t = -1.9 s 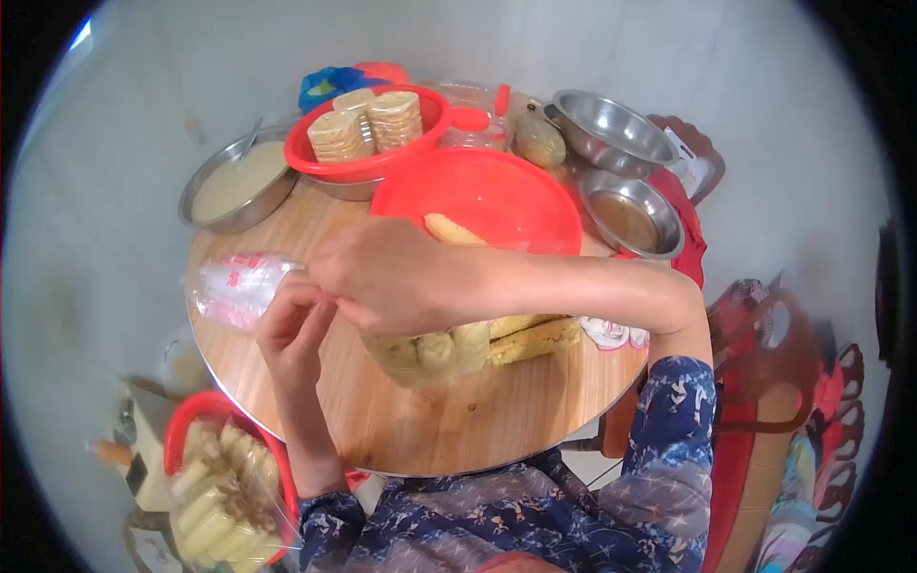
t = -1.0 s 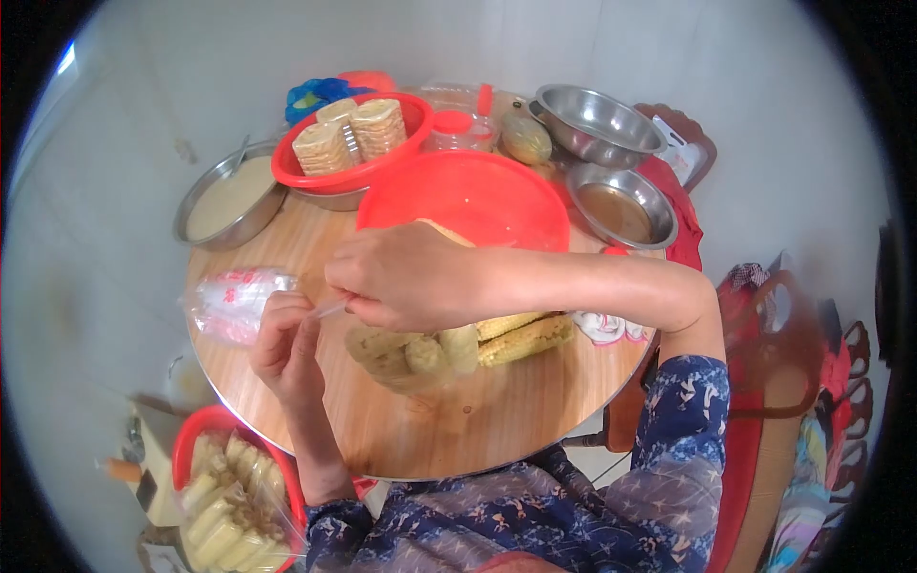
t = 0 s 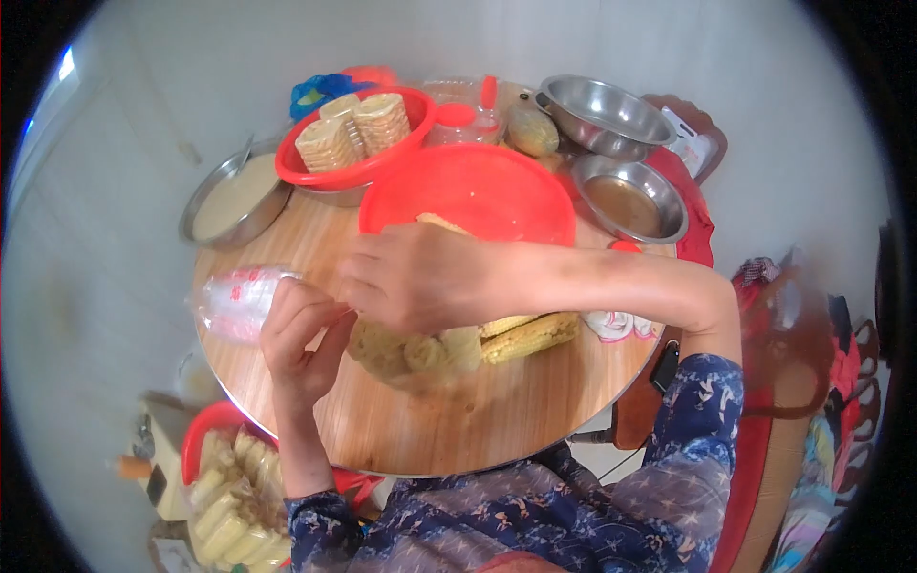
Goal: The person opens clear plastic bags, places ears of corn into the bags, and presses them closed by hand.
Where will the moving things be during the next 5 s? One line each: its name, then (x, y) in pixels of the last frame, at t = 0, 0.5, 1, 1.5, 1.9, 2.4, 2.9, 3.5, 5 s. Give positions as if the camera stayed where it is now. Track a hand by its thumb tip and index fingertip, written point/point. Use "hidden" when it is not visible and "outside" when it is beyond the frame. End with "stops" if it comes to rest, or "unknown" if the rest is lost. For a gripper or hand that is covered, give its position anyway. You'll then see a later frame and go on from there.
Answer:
clear zip bag filled with corn: (415, 352) (402, 333) (410, 335) (404, 331) (382, 325) (374, 346) (369, 371) (341, 370) (378, 386)
left hand: (350, 317)/(343, 306) (340, 317)/(330, 311) (331, 321)/(320, 318) (312, 320)/(297, 337) (292, 315)/(326, 334) (294, 344)/(289, 313) (389, 396)/(371, 358) (305, 385)/(324, 353) (361, 435)/(337, 422)
right hand: (380, 307)/(366, 290) (458, 275)/(441, 259) (481, 266)/(439, 230) (511, 239)/(519, 224) (468, 232)/(456, 203) (351, 291)/(349, 278) (296, 312)/(291, 305) (373, 382)/(359, 328) (413, 370)/(405, 323)

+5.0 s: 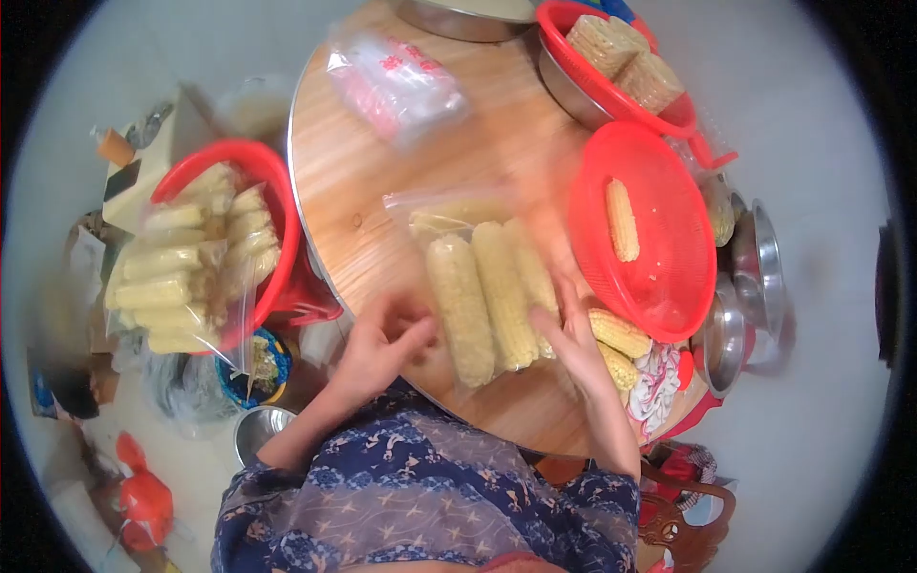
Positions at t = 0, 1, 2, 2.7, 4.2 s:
clear zip bag filled with corn: (480, 289) (320, 273) (159, 266) (104, 238) (154, 207)
left hand: (424, 322)/(398, 281) (334, 364)/(353, 280) (262, 335)/(194, 253) (130, 195)/(124, 192) (158, 229)/(145, 213)
right hand: (529, 309)/(550, 259) (430, 384)/(434, 290) (294, 308)/(259, 233) (234, 198)/(243, 163) (188, 222)/(182, 182)

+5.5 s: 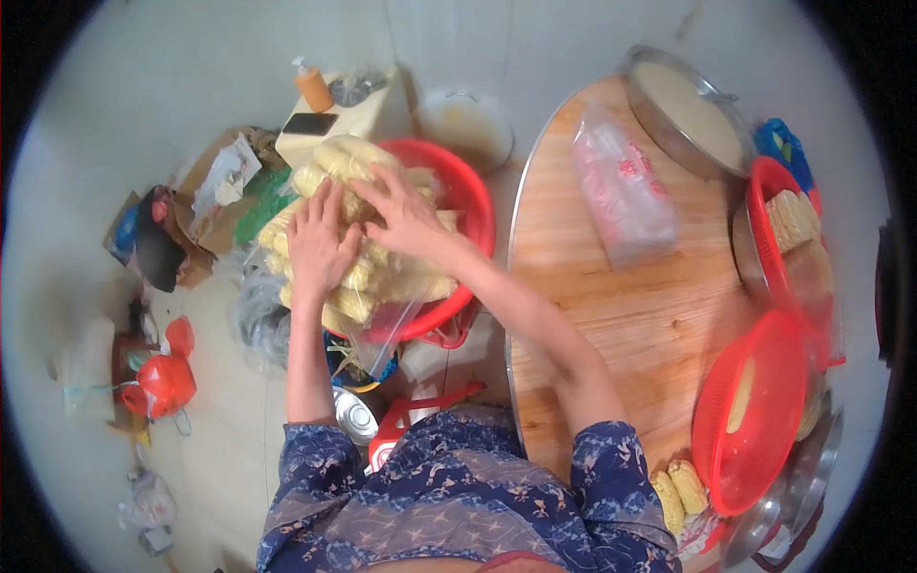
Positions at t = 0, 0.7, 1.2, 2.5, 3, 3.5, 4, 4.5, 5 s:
clear zip bag filled with corn: (348, 175) (362, 178) (404, 160) (389, 163) stops
pack of plastic bags with red print: (625, 186) (625, 186) (625, 186) (637, 190) (633, 184) (636, 191) (644, 206) (629, 192) (627, 186)
empty clear zip bag: hidden hidden hidden hidden hidden hidden hidden (650, 288) (643, 310)
left hand: (354, 227)/(337, 184) (357, 216)/(353, 162) (398, 159)/(408, 138) (643, 236)/(637, 197) (637, 236)/(639, 204) (620, 242)/(627, 194) (639, 253)/(658, 218) (652, 255)/(675, 248) (644, 254)/(675, 228)
right hand: (369, 222)/(356, 182) (407, 218)/(409, 187) (446, 237)/(446, 221) (486, 410)/(475, 403) (632, 293)/(636, 279) (618, 279)/(622, 271) (622, 325)/(625, 311) (624, 322)/(628, 313) (638, 402)/(642, 382)

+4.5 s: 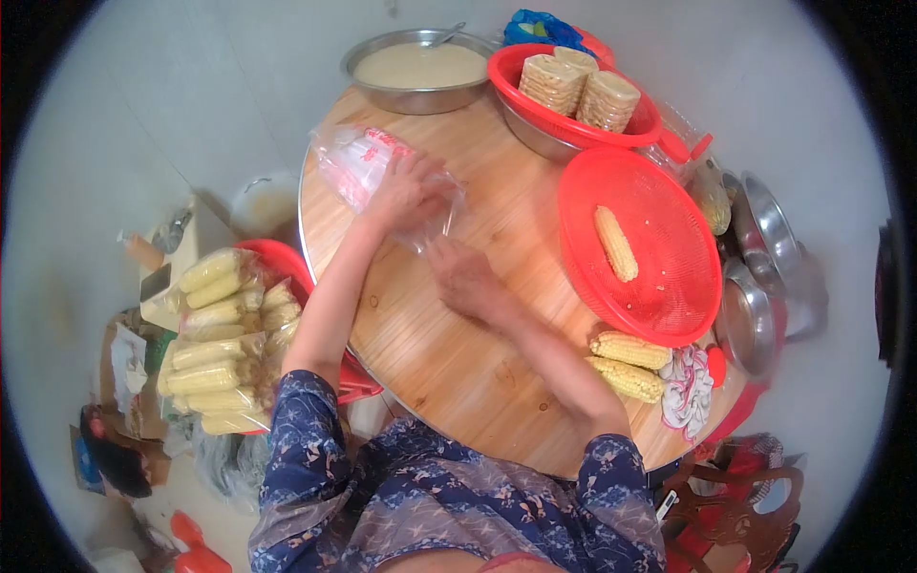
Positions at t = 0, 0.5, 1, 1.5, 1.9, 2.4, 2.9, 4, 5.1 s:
empty clear zip bag: (441, 229) (450, 249) (449, 288) (461, 294) (423, 290) (242, 224) (504, 136) (488, 230) (450, 297)
empty clear zip bag: hidden hidden (493, 240) (513, 261) (464, 310) stops
left hand: (435, 202)/(451, 182) (424, 207)/(431, 168) (414, 211)/(431, 193) (430, 237)/(417, 216) (361, 221)/(360, 216) (205, 260)/(204, 251) (409, 340)/(424, 333) (409, 222)/(423, 224) (389, 283)/(433, 265)
right hand: (442, 270)/(437, 262) (507, 321)/(494, 303) (544, 359)/(545, 341) (526, 371)/(535, 364) (524, 327)/(531, 309) (522, 300)/(531, 292) (587, 110)/(589, 108) (550, 294)/(545, 277) (524, 319)/(510, 310)

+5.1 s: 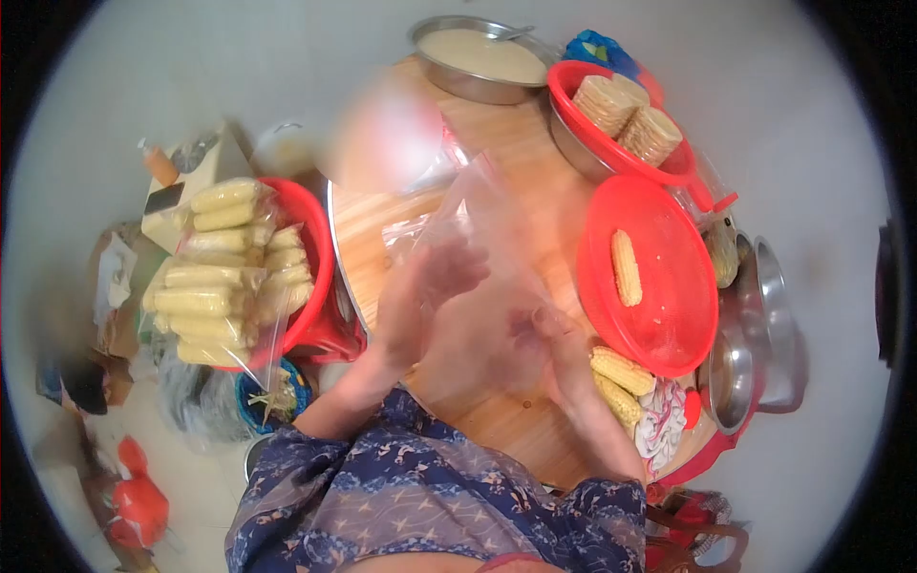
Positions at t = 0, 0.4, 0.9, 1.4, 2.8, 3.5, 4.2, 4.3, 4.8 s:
pack of plastic bags with red print: (408, 143) (408, 143) (408, 143) (408, 143) (408, 143) (408, 143) (412, 125) (412, 124) (424, 127)
empty clear zip bag: (473, 272) (493, 302) (528, 316) (523, 294) (463, 337) (459, 258) (457, 210) stops
left hand: (420, 243)/(463, 238) (415, 239)/(432, 249) (497, 302)/(498, 273) (446, 268)/(452, 265) (362, 312)/(375, 303) (456, 271)/(465, 270) (413, 153)/(418, 139) (413, 158)/(419, 145) (424, 140)/(421, 136)
right hand: (537, 311)/(523, 300) (576, 296)/(568, 287) (569, 310)/(579, 301) (607, 290)/(610, 262) (541, 340)/(534, 341) (517, 280)/(504, 234) (470, 208)/(462, 217) (463, 206)/(457, 215) (461, 200)/(455, 211)

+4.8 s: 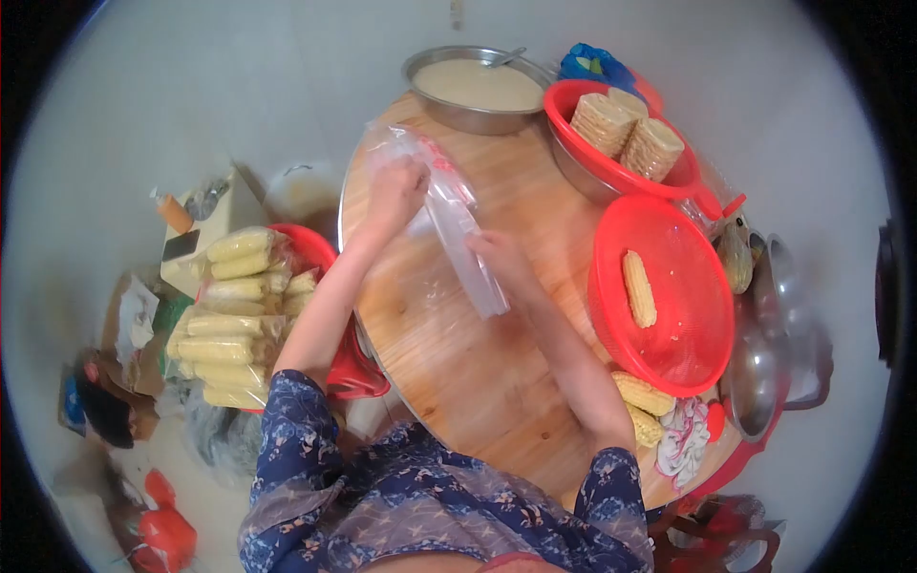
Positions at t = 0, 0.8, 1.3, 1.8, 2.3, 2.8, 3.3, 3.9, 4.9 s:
pack of plastic bags with red print: (426, 169) (421, 180) (414, 171) (423, 178) (425, 189) (430, 196) (430, 196) (430, 196) (429, 185)
empty clear zip bag: (466, 251) (444, 230) hidden hidden hidden hidden hidden hidden hidden
empty clear zip bag: (466, 344) (466, 344) (466, 344) (466, 344) (466, 344) (492, 364) (541, 163) (488, 313) (475, 377)
left hand: (426, 182)/(424, 179) (425, 209)/(423, 208) (422, 202)/(424, 196) (419, 198)/(421, 193) (420, 240)/(422, 220) (431, 303)/(426, 295) (435, 176)/(429, 176) (496, 386)/(507, 379) (403, 201)/(398, 193)
right hand: (468, 240)/(463, 251) (446, 237)/(471, 209) (436, 206)/(443, 197) (440, 250)/(437, 240) (477, 240)/(478, 244) (512, 282)/(517, 270) (529, 296)/(533, 284) (524, 323)/(515, 325) (520, 372)/(516, 369)

